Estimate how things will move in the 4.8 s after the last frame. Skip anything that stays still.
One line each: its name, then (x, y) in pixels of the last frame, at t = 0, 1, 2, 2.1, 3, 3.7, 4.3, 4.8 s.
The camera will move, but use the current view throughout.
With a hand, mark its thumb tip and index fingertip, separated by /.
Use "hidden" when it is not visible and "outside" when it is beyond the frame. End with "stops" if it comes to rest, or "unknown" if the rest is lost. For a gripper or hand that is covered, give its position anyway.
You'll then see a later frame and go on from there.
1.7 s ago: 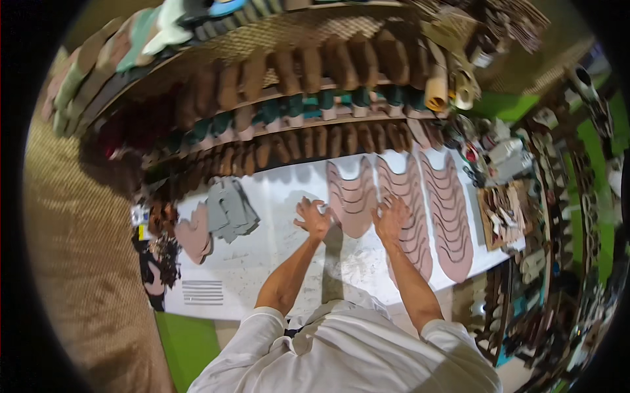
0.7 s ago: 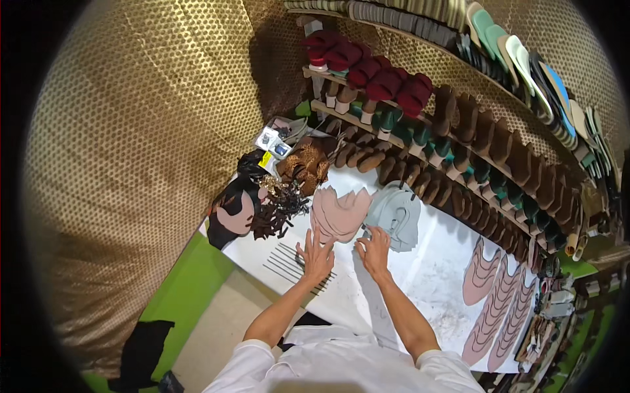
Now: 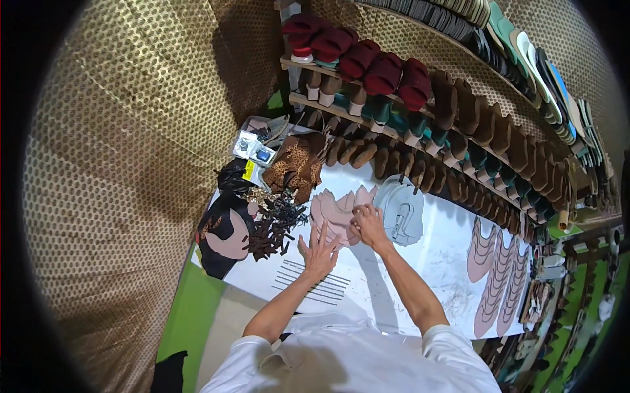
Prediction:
pink U-shaped shoe upper piece: (340, 219) (398, 273) (381, 309) (380, 308) (382, 307) (382, 307) (377, 304) (375, 302)
thin black trim strip: (317, 270) (317, 270) (317, 270) (317, 270) (322, 271) (391, 308) stops
left hand: (334, 253)/(339, 237) (338, 265)/(338, 243) (354, 305)/(351, 300) (345, 299)/(343, 292) (343, 280)/(347, 271) (363, 296)/(365, 294) (349, 282)/(361, 275) (352, 281)/(362, 273)
right hand: (352, 227)/(353, 223) (403, 275)/(403, 271) (382, 309)/(385, 303) (378, 304)/(379, 299) (353, 278)/(355, 274) (408, 319)/(410, 317) (371, 296)/(374, 293) (372, 287)/(373, 286)

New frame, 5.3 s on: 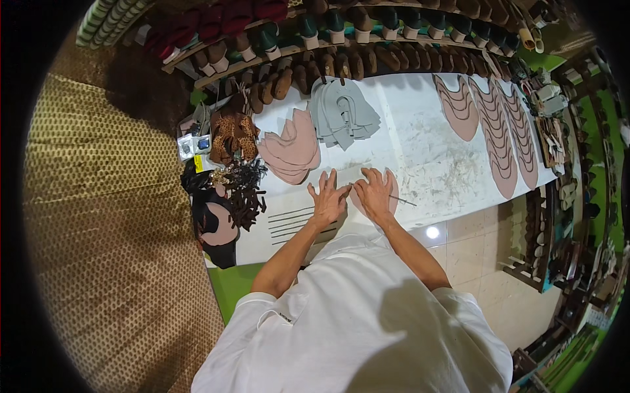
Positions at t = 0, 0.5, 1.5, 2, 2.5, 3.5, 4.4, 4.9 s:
left hand: (341, 202)/(350, 188) (341, 200)/(349, 186) (342, 196)/(350, 184) (344, 196)/(348, 183) (342, 197)/(353, 185) (343, 200)/(359, 188) (353, 202)/(359, 192) (354, 203)/(360, 191)
right hand: (356, 186)/(359, 184) (356, 186)/(358, 184) (369, 192)/(372, 193) (367, 193)/(370, 193) (367, 194)/(370, 195) (366, 196)/(367, 195) (368, 199)/(371, 194) (373, 198)/(377, 200)

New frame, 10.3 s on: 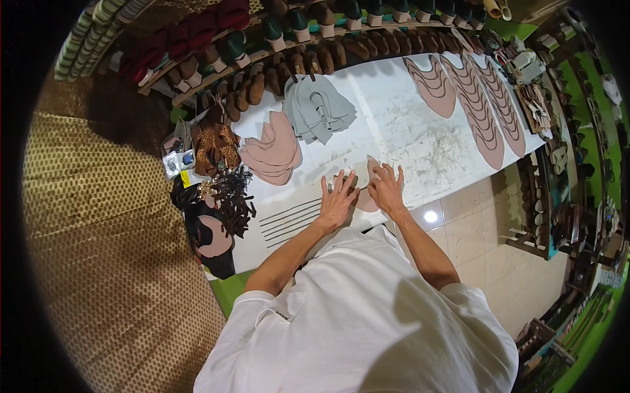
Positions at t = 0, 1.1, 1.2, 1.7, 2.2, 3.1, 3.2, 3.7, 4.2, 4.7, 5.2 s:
left hand: (346, 202)/(359, 188) (356, 201)/(361, 191) (357, 199)/(360, 191) (358, 206)/(360, 190) (360, 206)/(363, 190) (368, 203)/(367, 186) (368, 203)/(368, 185) (369, 203)/(368, 183) stops
right hand: (371, 188)/(372, 186) (380, 185)/(384, 182) (379, 185)/(384, 181) (382, 179)/(386, 175) (381, 175)/(384, 170) (376, 170)/(378, 165) (374, 169)/(377, 165) (372, 169)/(374, 164) stops

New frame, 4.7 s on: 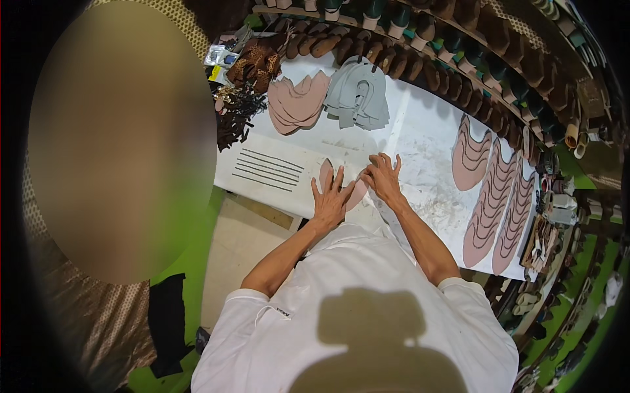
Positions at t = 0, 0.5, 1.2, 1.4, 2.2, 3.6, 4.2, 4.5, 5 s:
left hand: (343, 202)/(353, 185) (341, 202)/(355, 185) (342, 202)/(356, 183) (343, 200)/(357, 181) (343, 200)/(358, 176) (353, 191)/(362, 174) (356, 192)/(362, 173) (356, 192)/(362, 173) (331, 198)/(335, 184)
right hand: (364, 177)/(367, 176) (362, 176)/(364, 173) (361, 176)/(364, 173) (362, 176)/(366, 174) (364, 172)/(369, 171) (369, 170)/(372, 171) (370, 167)/(375, 167) (372, 175)/(371, 168) (360, 194)/(353, 184)

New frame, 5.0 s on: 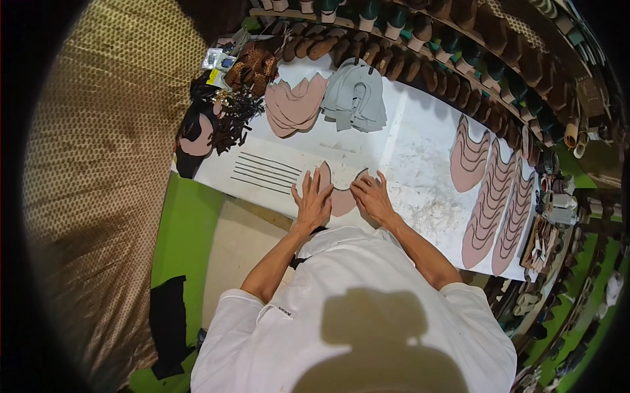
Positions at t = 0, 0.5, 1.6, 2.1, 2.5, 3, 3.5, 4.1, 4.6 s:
pink U-shaped shoe upper piece: (341, 201) (338, 202) (338, 200) (341, 200) (340, 198) (351, 205) (394, 242) (441, 210) (447, 188)
thin black trim strip: (342, 190) (340, 190) (342, 186) (342, 189) (341, 188) (353, 196) (397, 235) (445, 203) (450, 179)
left hand: (329, 201)/(332, 186) (326, 200)/(331, 184) (321, 185)/(317, 168) (324, 188)/(318, 175) (323, 181)/(320, 178) (331, 195)/(328, 191) (378, 224)/(377, 219) (429, 191)/(427, 188) (433, 165)/(429, 164)
right hand: (358, 196)/(351, 187) (346, 200)/(342, 192) (332, 178)/(329, 171) (362, 193)/(371, 182) (362, 184)/(368, 181) (378, 198)/(383, 197) (422, 242)/(424, 239) (468, 206)/(468, 204) (472, 181)/(472, 180)

